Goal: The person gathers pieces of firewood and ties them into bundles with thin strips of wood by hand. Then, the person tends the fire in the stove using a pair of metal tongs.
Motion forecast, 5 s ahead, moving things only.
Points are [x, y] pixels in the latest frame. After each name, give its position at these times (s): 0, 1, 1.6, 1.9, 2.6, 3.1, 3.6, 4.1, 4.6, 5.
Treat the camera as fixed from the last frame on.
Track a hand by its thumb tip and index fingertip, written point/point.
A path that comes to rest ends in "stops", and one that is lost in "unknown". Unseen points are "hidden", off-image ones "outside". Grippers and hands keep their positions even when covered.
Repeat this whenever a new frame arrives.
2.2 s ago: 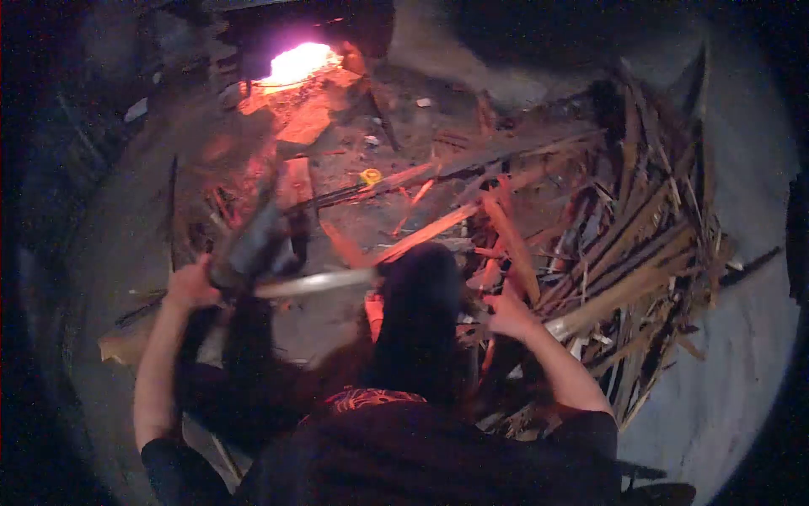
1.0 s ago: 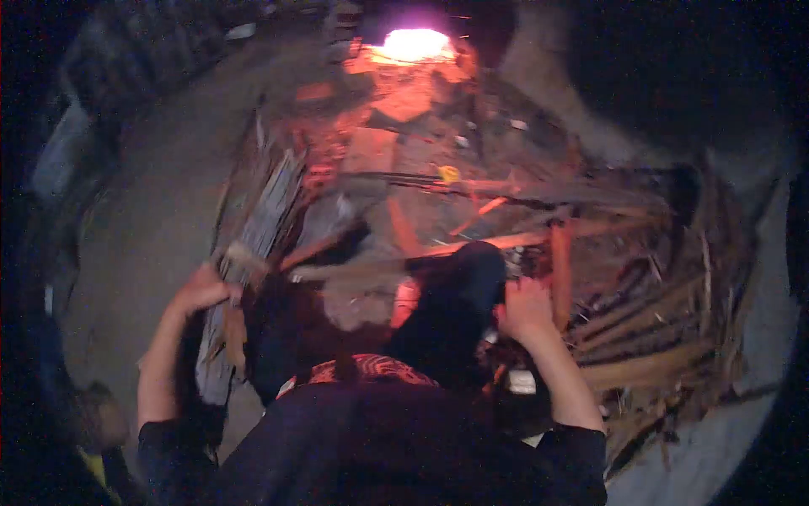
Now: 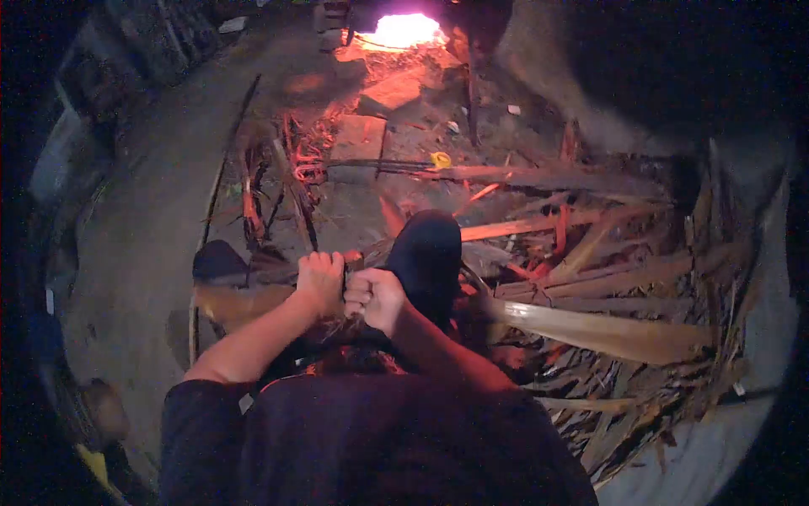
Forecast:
bundle of firewood and bark: [331, 288] [244, 230] [271, 220] [179, 202] [207, 215] [206, 212] [218, 195] [229, 181] [227, 183] [237, 186]
long thin binding strip: [354, 268] [308, 254] [337, 216] [298, 216] [313, 236] [277, 246] [297, 227] [317, 217] stops
broad pale wood strip: [594, 331] [597, 338] [582, 292] [581, 324] stops
left hand: [334, 293]/[333, 258] [269, 236]/[248, 199] [278, 221]/[262, 200] [187, 191]/[163, 173] [225, 225]/[202, 199] [215, 221]/[199, 187] [226, 197]/[208, 168] [235, 182]/[219, 168] [236, 182]/[219, 161] [241, 190]/[233, 167]
right hand: [359, 274]/[370, 284] [343, 280]/[347, 273] [396, 268]/[393, 240] [471, 260]/[477, 242] [513, 266]/[513, 252] [327, 255]/[326, 248] [363, 236]/[361, 236] [408, 239]/[407, 235] [425, 253]/[421, 248] [399, 229]/[399, 225]

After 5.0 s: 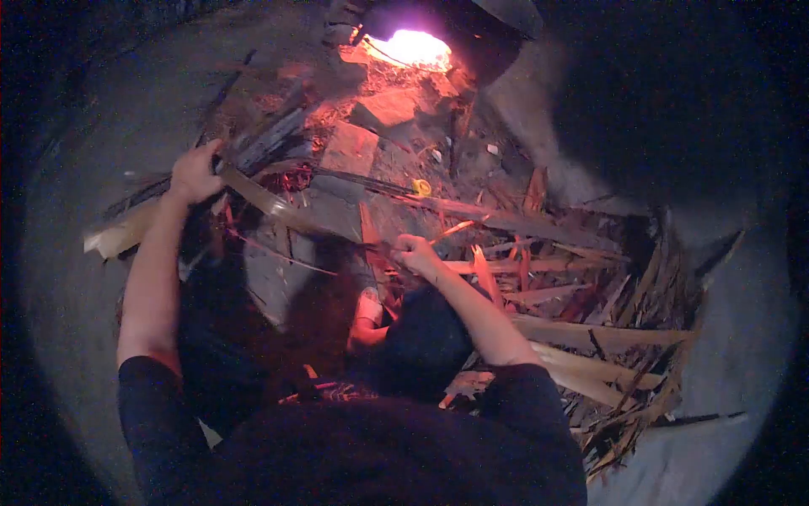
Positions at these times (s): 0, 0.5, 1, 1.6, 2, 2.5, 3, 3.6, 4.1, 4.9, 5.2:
bundle of firewood and bark: [217, 168] [211, 161] [225, 163] [309, 192] [144, 167] [163, 168] [200, 148] [250, 37] [156, 80] [435, 107] [370, 84]
long thin binding strip: [303, 224] [271, 221] [311, 228] [381, 286] [287, 206] [389, 172] [377, 219] [395, 168] [411, 234] [581, 276] [497, 224]
broad pale wood strip: [588, 369] [588, 369] [588, 369] [588, 369] [588, 369] [621, 283] [583, 331] [582, 339] [608, 347] stops
left hand: [223, 174]/[217, 141] [220, 165]/[208, 136] [233, 167]/[218, 139] [311, 198]/[306, 160] [135, 139]/[134, 136] [137, 149]/[141, 145] [187, 111]/[194, 105] [166, 23]/[172, 17] [123, 51]/[123, 47] [441, 100]/[433, 69] [407, 107]/[379, 42]
right hand: [398, 258]/[397, 253] [317, 237]/[319, 220] [386, 310]/[388, 305] [444, 384]/[440, 373] [491, 319]/[497, 280] [589, 281]/[608, 263] [554, 328]/[569, 307] [534, 329]/[549, 317] [513, 337]/[535, 317] [665, 413]/[669, 413] [643, 274]/[651, 245]

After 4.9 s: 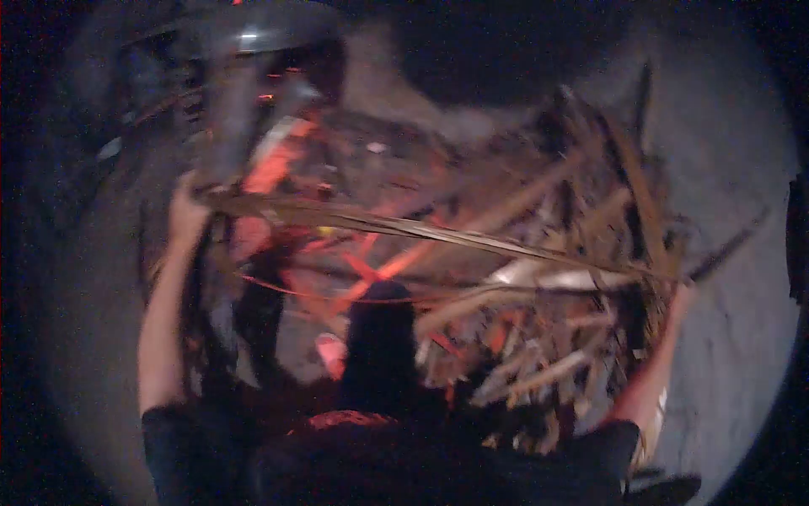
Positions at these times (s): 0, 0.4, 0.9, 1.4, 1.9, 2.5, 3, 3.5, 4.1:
bundle of firewood and bark: [217, 196] [157, 229] [116, 337] [93, 304] [172, 324] [159, 316] [136, 293] [166, 265] [197, 264]
long thin binding strip: [423, 231] [264, 260] [150, 285] [162, 296] [162, 262] [214, 305] [186, 270] [158, 267] [191, 256]
left hand: [215, 190]/[200, 172] [177, 228]/[149, 197] [129, 341]/[113, 312] [96, 307]/[78, 300] [181, 343]/[175, 314] [156, 331]/[136, 289] [138, 315]/[118, 285] [165, 271]/[147, 264] [177, 261]/[185, 255]
right hand: [672, 279]/[678, 276] [473, 189]/[463, 153] [199, 219]/[203, 213] [206, 319]/[207, 310] [161, 225]/[163, 210] [229, 262]/[225, 260] [254, 253]/[249, 256] [175, 282]/[176, 273] [200, 322]/[192, 280]

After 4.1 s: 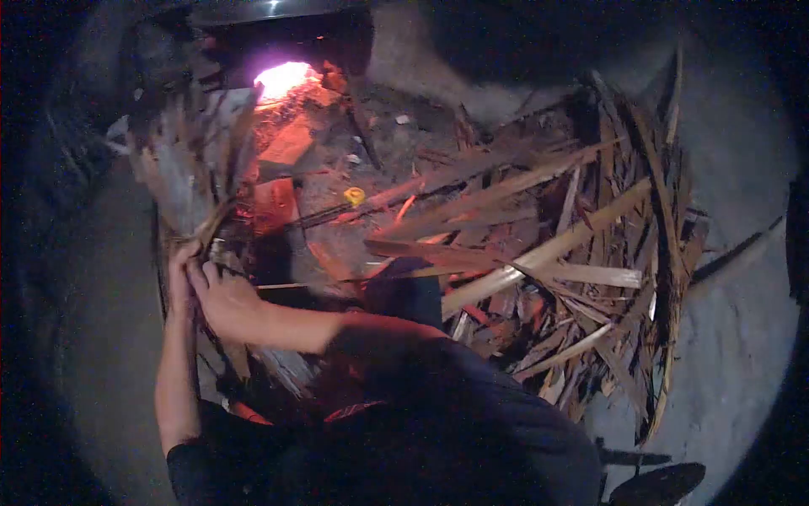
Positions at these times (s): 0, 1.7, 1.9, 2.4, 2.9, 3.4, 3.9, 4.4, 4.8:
bundle of firewood and bark: [212, 247] [103, 298] [129, 285] [212, 299] [234, 294] [215, 316] [116, 388] [119, 411] [119, 400]
long thin binding strip: [206, 238] [79, 298] [103, 277] [179, 253] [206, 263] [165, 282] hidden hidden hidden
metal tongs: [316, 218] [316, 218] [316, 218] [316, 218] [316, 218] [316, 218] [316, 218] [316, 218] [298, 225]
left hand: [190, 244]/[199, 236] [85, 316]/[87, 294] [99, 304]/[104, 283] [157, 297]/[176, 279] [213, 278]/[213, 273] [174, 319]/[180, 299] [101, 396]/[104, 369] [136, 416]/[139, 405] [105, 402]/[107, 391]
right hand: [217, 310]/[207, 265] [523, 236]/[531, 223] [350, 310]/[349, 237] [302, 380]/[277, 313] [299, 368]/[274, 314] [305, 347]/[281, 313] [324, 211]/[315, 212] [248, 245]/[239, 248] [248, 241]/[244, 243]

